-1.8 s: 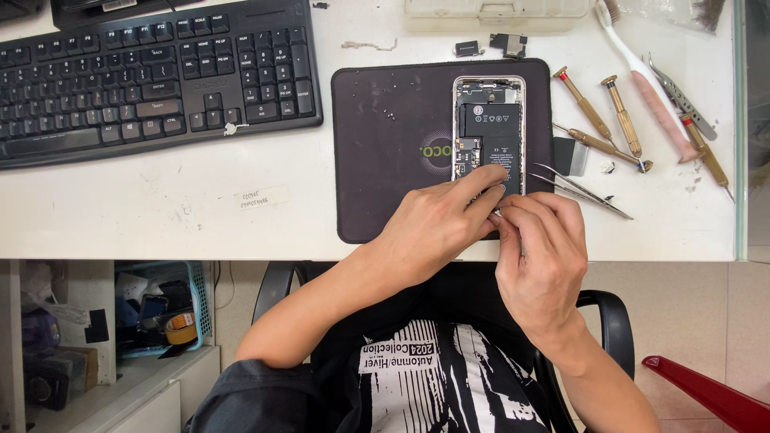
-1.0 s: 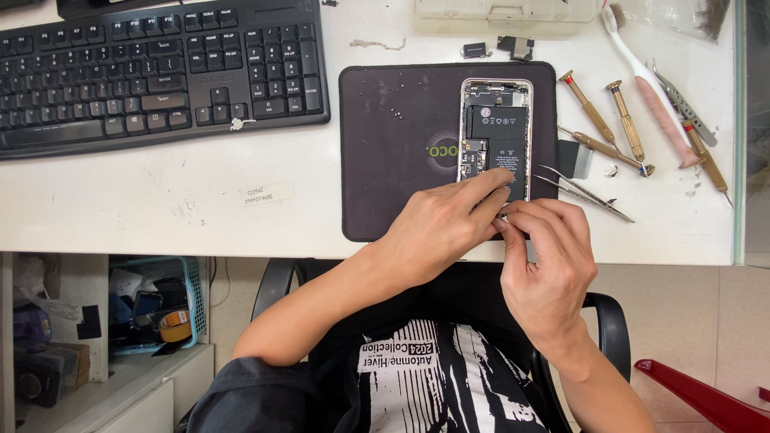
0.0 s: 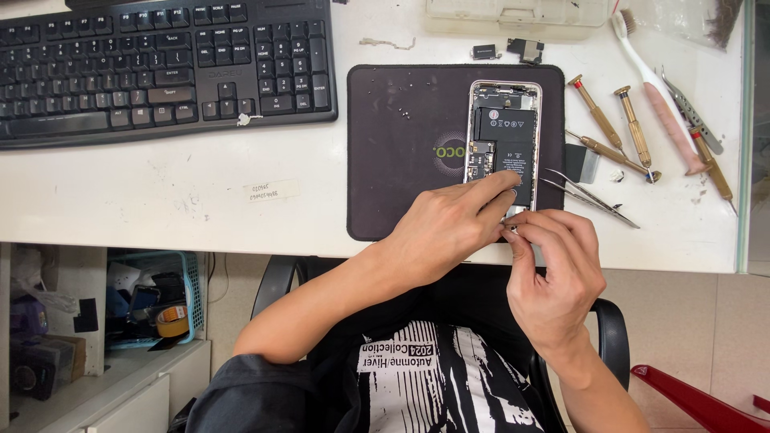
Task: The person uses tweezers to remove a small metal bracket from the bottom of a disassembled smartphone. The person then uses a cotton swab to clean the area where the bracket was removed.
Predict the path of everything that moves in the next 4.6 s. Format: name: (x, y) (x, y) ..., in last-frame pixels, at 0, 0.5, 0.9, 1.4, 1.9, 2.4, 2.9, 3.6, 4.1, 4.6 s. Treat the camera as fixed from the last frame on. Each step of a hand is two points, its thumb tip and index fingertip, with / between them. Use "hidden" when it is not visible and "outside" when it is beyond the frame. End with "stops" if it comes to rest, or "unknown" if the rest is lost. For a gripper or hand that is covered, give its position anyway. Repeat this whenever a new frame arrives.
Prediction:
small white adhesive strip with black tab: (515, 229) (520, 232) (530, 236) (538, 242) (531, 204) (535, 201) (524, 218) (526, 224) (529, 227) (529, 231)
left hand: (497, 232)/(507, 193) (502, 233)/(508, 195) (506, 236)/(510, 197) (507, 238)/(512, 199) (526, 227)/(517, 206) (527, 211)/(524, 201) (502, 240)/(517, 197) (504, 232)/(515, 195) stops
right hand: (511, 229)/(518, 226) (515, 230)/(520, 231) (526, 235)/(531, 233) (532, 237)/(537, 236) (529, 207)/(535, 196) (521, 220)/(529, 191) (529, 220)/(526, 205) (528, 221)/(528, 211) (530, 224)/(526, 215) (531, 223)/(527, 221)

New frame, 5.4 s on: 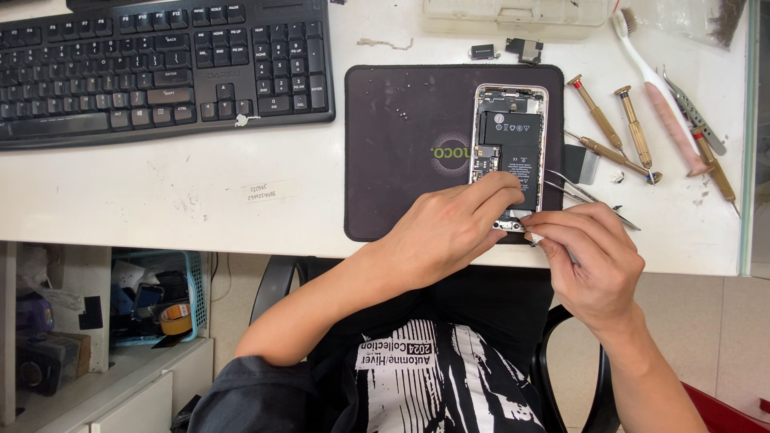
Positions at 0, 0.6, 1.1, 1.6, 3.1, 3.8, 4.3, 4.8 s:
small white adhesive strip with black tab: (535, 238) (531, 240) (529, 244) (533, 248) (536, 256) (534, 211) (523, 214) (517, 222)
left hand: (502, 237)/(515, 197) (504, 235)/(515, 198) (504, 235)/(515, 198) (503, 236)/(514, 197) (503, 236)/(515, 198) (524, 216)/(519, 207) (525, 219)/(525, 209) (492, 253)/(520, 206)
right hand: (534, 229)/(533, 227) (533, 231)/(531, 227) (531, 233)/(531, 230) (532, 238)/(534, 236) (536, 244)/(536, 242) (526, 211)/(525, 198) (511, 226)/(517, 201) (524, 222)/(522, 209)

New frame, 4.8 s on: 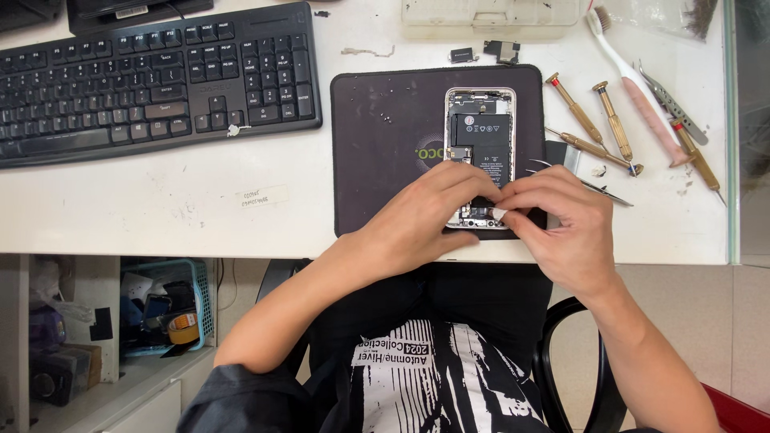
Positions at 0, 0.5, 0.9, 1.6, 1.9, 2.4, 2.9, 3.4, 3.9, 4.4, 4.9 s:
small white adhesive strip with black tab: (498, 214) (499, 218) (499, 220) (502, 222) (503, 223) (505, 222) (506, 225) (511, 229) (510, 231) stops
right hand: (506, 214)/(502, 201) (504, 219)/(500, 210) (504, 220)/(501, 212) (505, 223)/(503, 215) (506, 224)/(504, 216) (510, 222)/(506, 216) (510, 226)/(507, 220) (516, 226)/(511, 220) (516, 229)/(510, 223) stops

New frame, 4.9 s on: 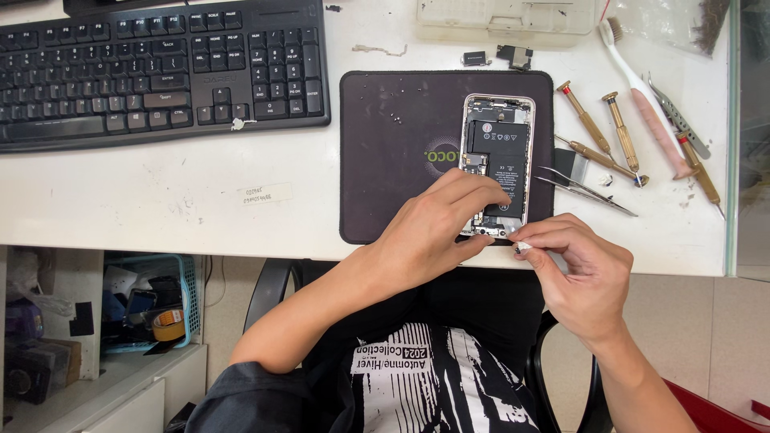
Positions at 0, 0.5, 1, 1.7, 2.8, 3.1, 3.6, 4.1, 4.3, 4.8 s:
small white adhesive strip with black tab: (522, 247) (519, 220) (516, 209) (521, 211) (519, 230) (522, 231) stops
left hand: (487, 242)/(505, 199) (495, 242)/(506, 198) (511, 210)/(509, 202) (520, 218)/(522, 203) (490, 235)/(502, 190) stops
right hand: (526, 245)/(522, 239) (519, 220)/(520, 209) (517, 219)/(517, 200) (513, 217)/(511, 201) (523, 227)/(511, 216) (525, 228)/(511, 216) (523, 231)/(511, 220) (524, 234)/(512, 223) (522, 233)/(513, 223) (520, 228)/(516, 217)

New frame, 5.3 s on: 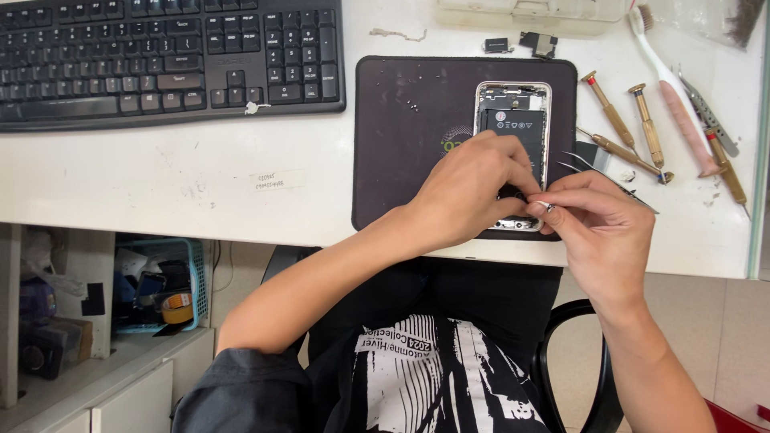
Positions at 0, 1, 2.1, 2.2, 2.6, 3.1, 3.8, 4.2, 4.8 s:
small white adhesive strip with black tab: (545, 206) (524, 208) (528, 208) (530, 209) (529, 216) (537, 209) (536, 222) (542, 225) (547, 231)
left hand: (529, 214)/(536, 199) (518, 205)/(525, 202) (535, 215)/(536, 209) (540, 219)/(542, 211) (534, 223)/(539, 203) (509, 237)/(535, 192) stops
right hand: (534, 203)/(534, 192) (529, 220)/(534, 199) (529, 210)/(531, 197) (529, 213)/(527, 198) (530, 212)/(527, 197) (528, 214)/(524, 199) (540, 218)/(530, 211) (543, 217)/(532, 210) (542, 225)/(536, 216)

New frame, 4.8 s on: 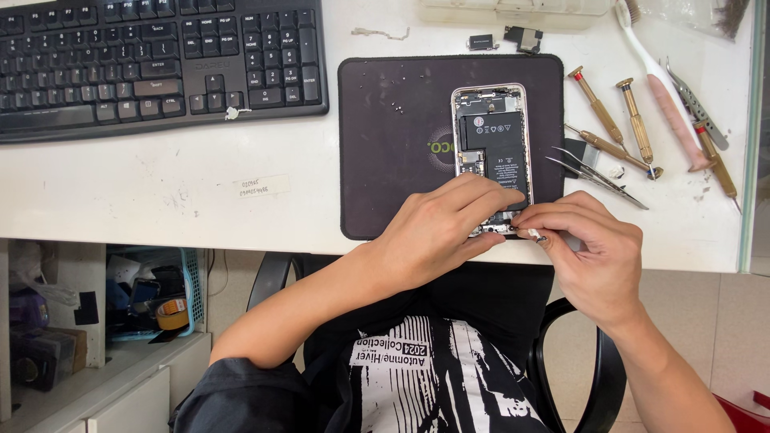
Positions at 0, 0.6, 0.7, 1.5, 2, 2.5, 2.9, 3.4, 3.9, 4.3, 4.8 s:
small white adhesive strip with black tab: (535, 235) (536, 206) (542, 209) (528, 219) (521, 215) (534, 206) (533, 201) (523, 212) (528, 224) (527, 225) (534, 227)
left hand: (499, 244)/(519, 197) (507, 224)/(521, 202) (515, 224)/(523, 210) (519, 216)/(518, 205) (515, 218)/(512, 209) (524, 206)/(514, 204) (525, 203)/(510, 200) (492, 243)/(505, 197) stops
right hand: (531, 229)/(524, 220) (525, 207)/(526, 194) (526, 212)/(529, 197) (521, 227)/(528, 207) (522, 226)/(526, 207) (510, 218)/(520, 194) (513, 207)/(519, 190) (519, 221)/(519, 206) (525, 226)/(519, 214) (528, 223)/(520, 215) (533, 221)/(527, 217)

